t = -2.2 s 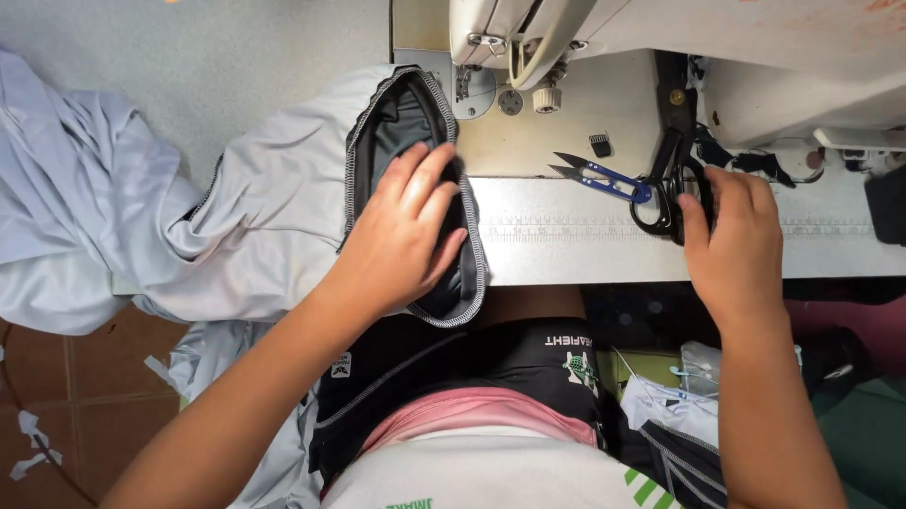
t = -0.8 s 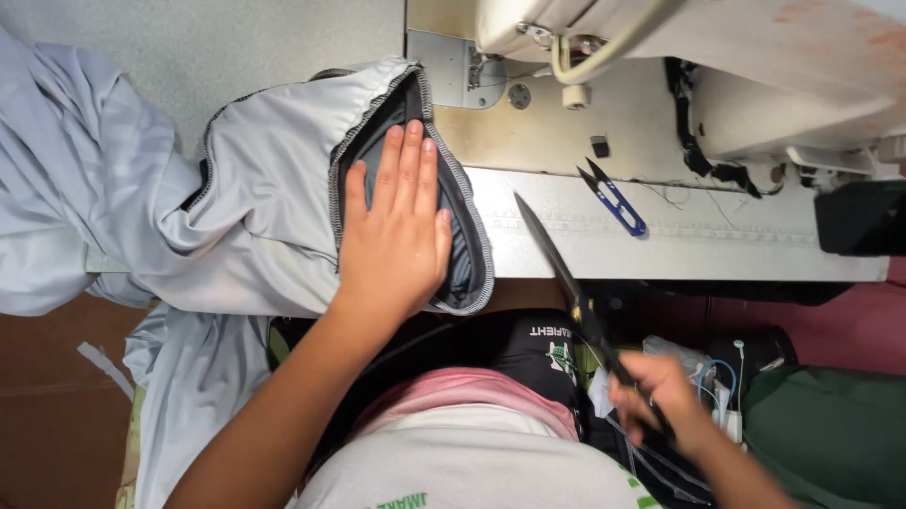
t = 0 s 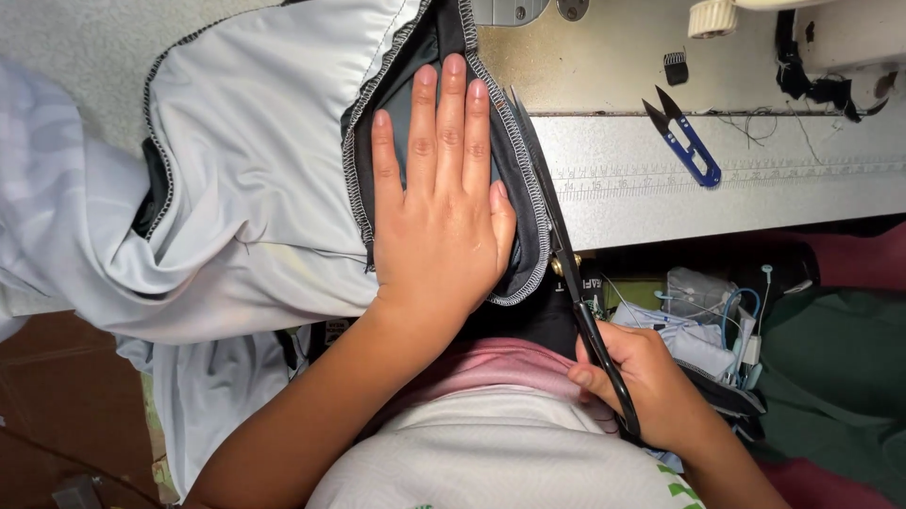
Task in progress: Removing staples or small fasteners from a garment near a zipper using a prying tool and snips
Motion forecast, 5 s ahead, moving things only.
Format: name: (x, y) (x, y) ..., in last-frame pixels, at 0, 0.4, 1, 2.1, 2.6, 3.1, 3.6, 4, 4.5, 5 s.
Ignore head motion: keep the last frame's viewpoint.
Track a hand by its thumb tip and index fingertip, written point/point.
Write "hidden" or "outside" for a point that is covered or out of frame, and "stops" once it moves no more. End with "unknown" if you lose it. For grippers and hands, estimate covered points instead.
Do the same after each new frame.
light grey jersey with dark collar: (248, 184) (247, 184) (243, 214) (235, 207) (238, 197) (237, 197) (240, 195) (189, 212) (177, 190) hidden
large black tailor's scissors: (578, 297) (581, 287) (718, 189) (794, 115) (743, 154) (613, 314) (588, 309) (670, 208) (792, 68) (792, 68)
left hand: (500, 183)/(478, 83) (501, 181)/(482, 79) (390, 237)/(361, 227) (520, 126)/(510, 139) (502, 179)/(493, 103) (495, 181)/(480, 100) (490, 181)/(473, 102) (450, 206)/(480, 132) (160, 369)/(96, 324) unknown
right hand: (567, 365)/(587, 378) (582, 353)/(610, 401) (664, 246)/(684, 242) (741, 255)/(724, 232) (731, 234)/(721, 204) (663, 396)/(644, 396) (589, 378)/(612, 389) (647, 282)/(668, 298) (637, 30)/(639, 15) (601, 21)/(574, 13)

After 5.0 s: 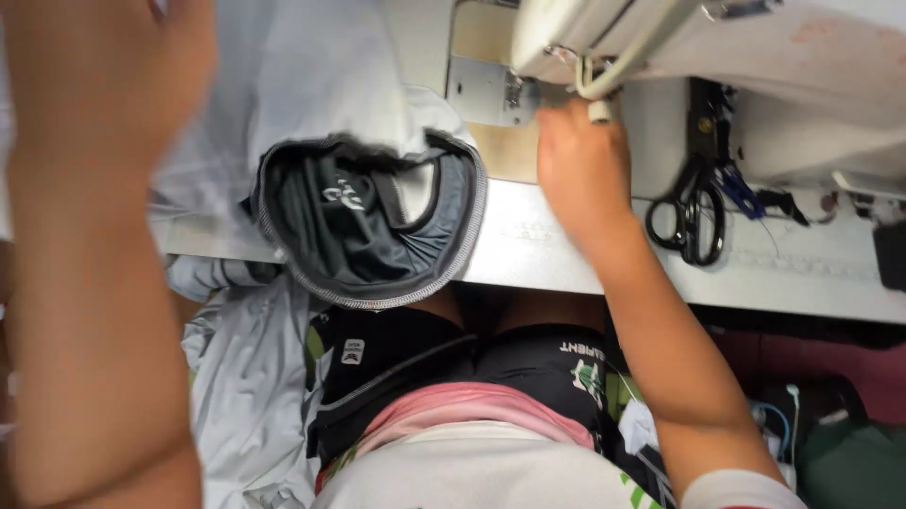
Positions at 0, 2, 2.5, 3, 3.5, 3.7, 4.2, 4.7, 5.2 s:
light grey jersey with dark collar: hidden (200, 145) (300, 156) (324, 138) (353, 108) (349, 105) (358, 88) (342, 67) (288, 111)
right hand: (545, 123)/(533, 119) (449, 267)/(396, 253) (522, 177)/(521, 169) (537, 149)/(525, 128) (534, 142)/(524, 113) (534, 138)/(523, 111) (532, 134)/(526, 102) (530, 138)/(527, 107) (454, 277)/(468, 257)

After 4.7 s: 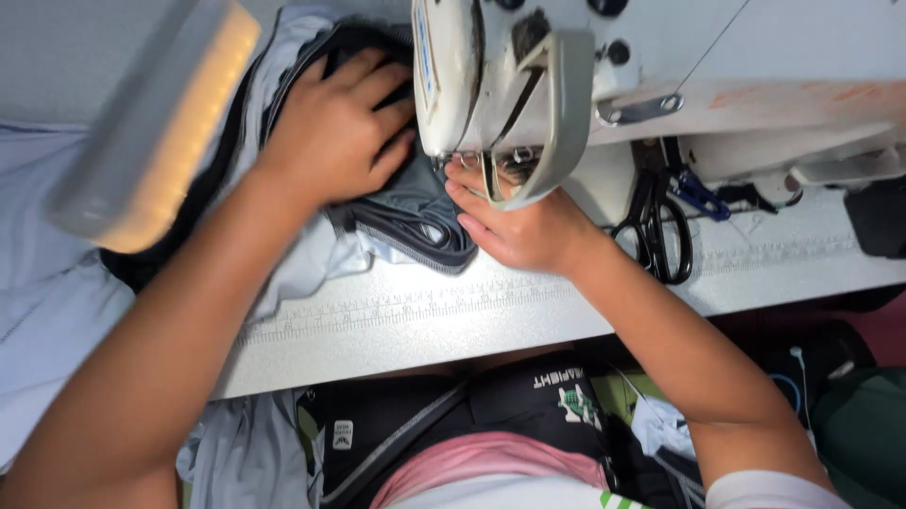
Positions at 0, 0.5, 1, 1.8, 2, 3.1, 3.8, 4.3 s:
light grey jersey with dark collar: (234, 205) (184, 271) (239, 280) (247, 243) (242, 227) (240, 293) (247, 250) (248, 298)
left hand: (406, 151)/(412, 117) (424, 215)/(424, 209) (453, 252)/(445, 212) (423, 207)/(427, 185) (410, 189)/(417, 169) (423, 265)/(430, 210) (398, 200)/(405, 175) (445, 260)/(445, 197)
right hand: (461, 219)/(448, 190) (410, 395)/(422, 364) (483, 289)/(490, 242) (455, 250)/(462, 235) (455, 251)/(460, 237) (470, 334)/(472, 270) (441, 285)/(442, 258) (485, 334)/(488, 295)

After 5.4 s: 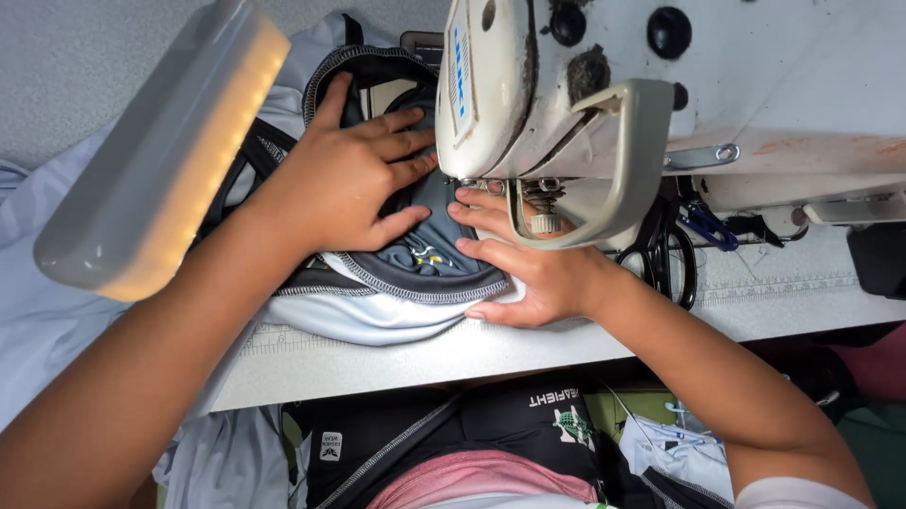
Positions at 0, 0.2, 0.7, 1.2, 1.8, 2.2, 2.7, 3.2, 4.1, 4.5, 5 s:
light grey jersey with dark collar: (262, 240) (237, 273) (242, 291) (247, 281) (245, 272) (247, 269) (242, 249) (241, 251) (243, 244) (239, 252) (242, 269)
left hand: (420, 214)/(433, 163) (442, 241)/(447, 195) (447, 271)/(449, 208) (441, 261)/(439, 216) (431, 225)/(436, 202) (439, 240)/(441, 207) (426, 225)/(433, 191) (435, 251)/(438, 209) (434, 238)/(439, 194) (435, 240)/(440, 197) (436, 199)/(411, 160)
right hand: (467, 310)/(462, 248) (474, 435)/(494, 398) (466, 338)/(481, 264) (471, 332)/(470, 269) (460, 262)/(460, 220) (459, 258)/(462, 213) (461, 245)/(458, 185) (468, 238)/(464, 184) (468, 228)/(471, 171) (468, 229)/(470, 170) (460, 245)/(470, 175)

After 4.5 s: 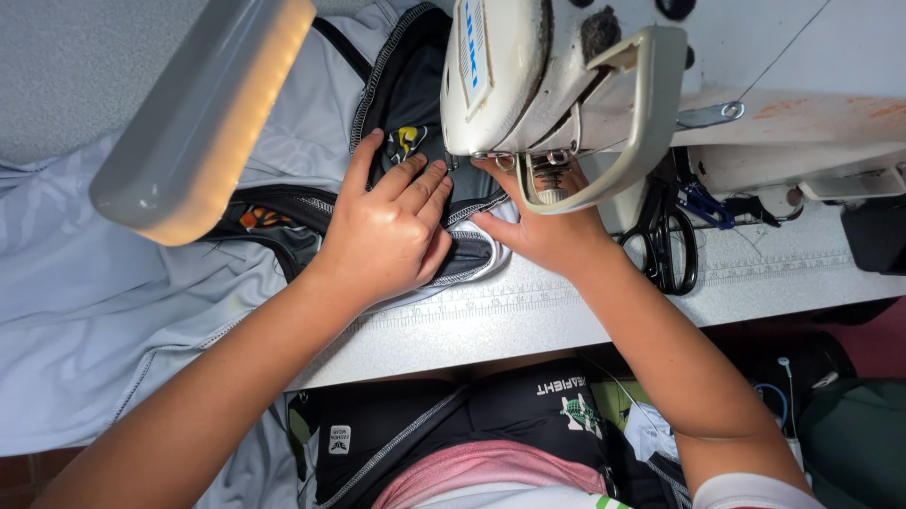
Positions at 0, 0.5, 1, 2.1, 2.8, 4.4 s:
light grey jersey with dark collar: (255, 240) (258, 258) (191, 163) (270, 167) (252, 257) (169, 215)
left hand: (446, 226)/(451, 183) (446, 186)/(422, 147) (413, 159)/(454, 109) (311, 279)/(277, 272) (453, 250)/(453, 207) (437, 139)/(412, 48)
right hand: (476, 217)/(478, 158) (470, 231)/(479, 162) (458, 258)/(455, 187) (475, 209)/(458, 177) (503, 268)/(476, 239) (443, 226)/(433, 189)

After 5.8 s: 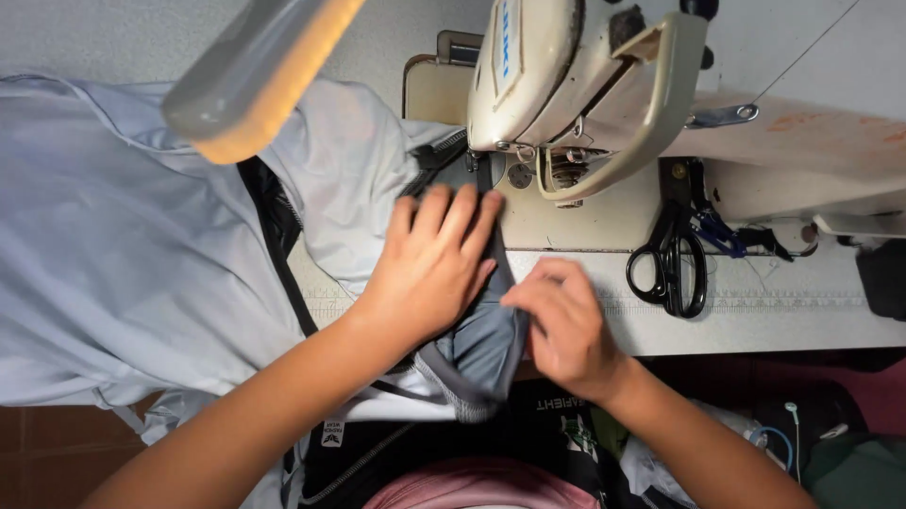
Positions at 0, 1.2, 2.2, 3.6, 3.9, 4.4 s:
light grey jersey with dark collar: (248, 254) (289, 220) (266, 247) (294, 242) (293, 233) (288, 218)
left hand: (487, 261)/(493, 203) (457, 199)/(460, 141) outside/(528, 483) (468, 246)/(461, 204) (461, 232)/(458, 189) (460, 216)/(456, 193)
right hand: (517, 309)/(495, 296) (503, 236)/(471, 224) (466, 274)/(449, 263) (502, 280)/(498, 248) (492, 265)/(493, 235) (493, 237)/(487, 213)

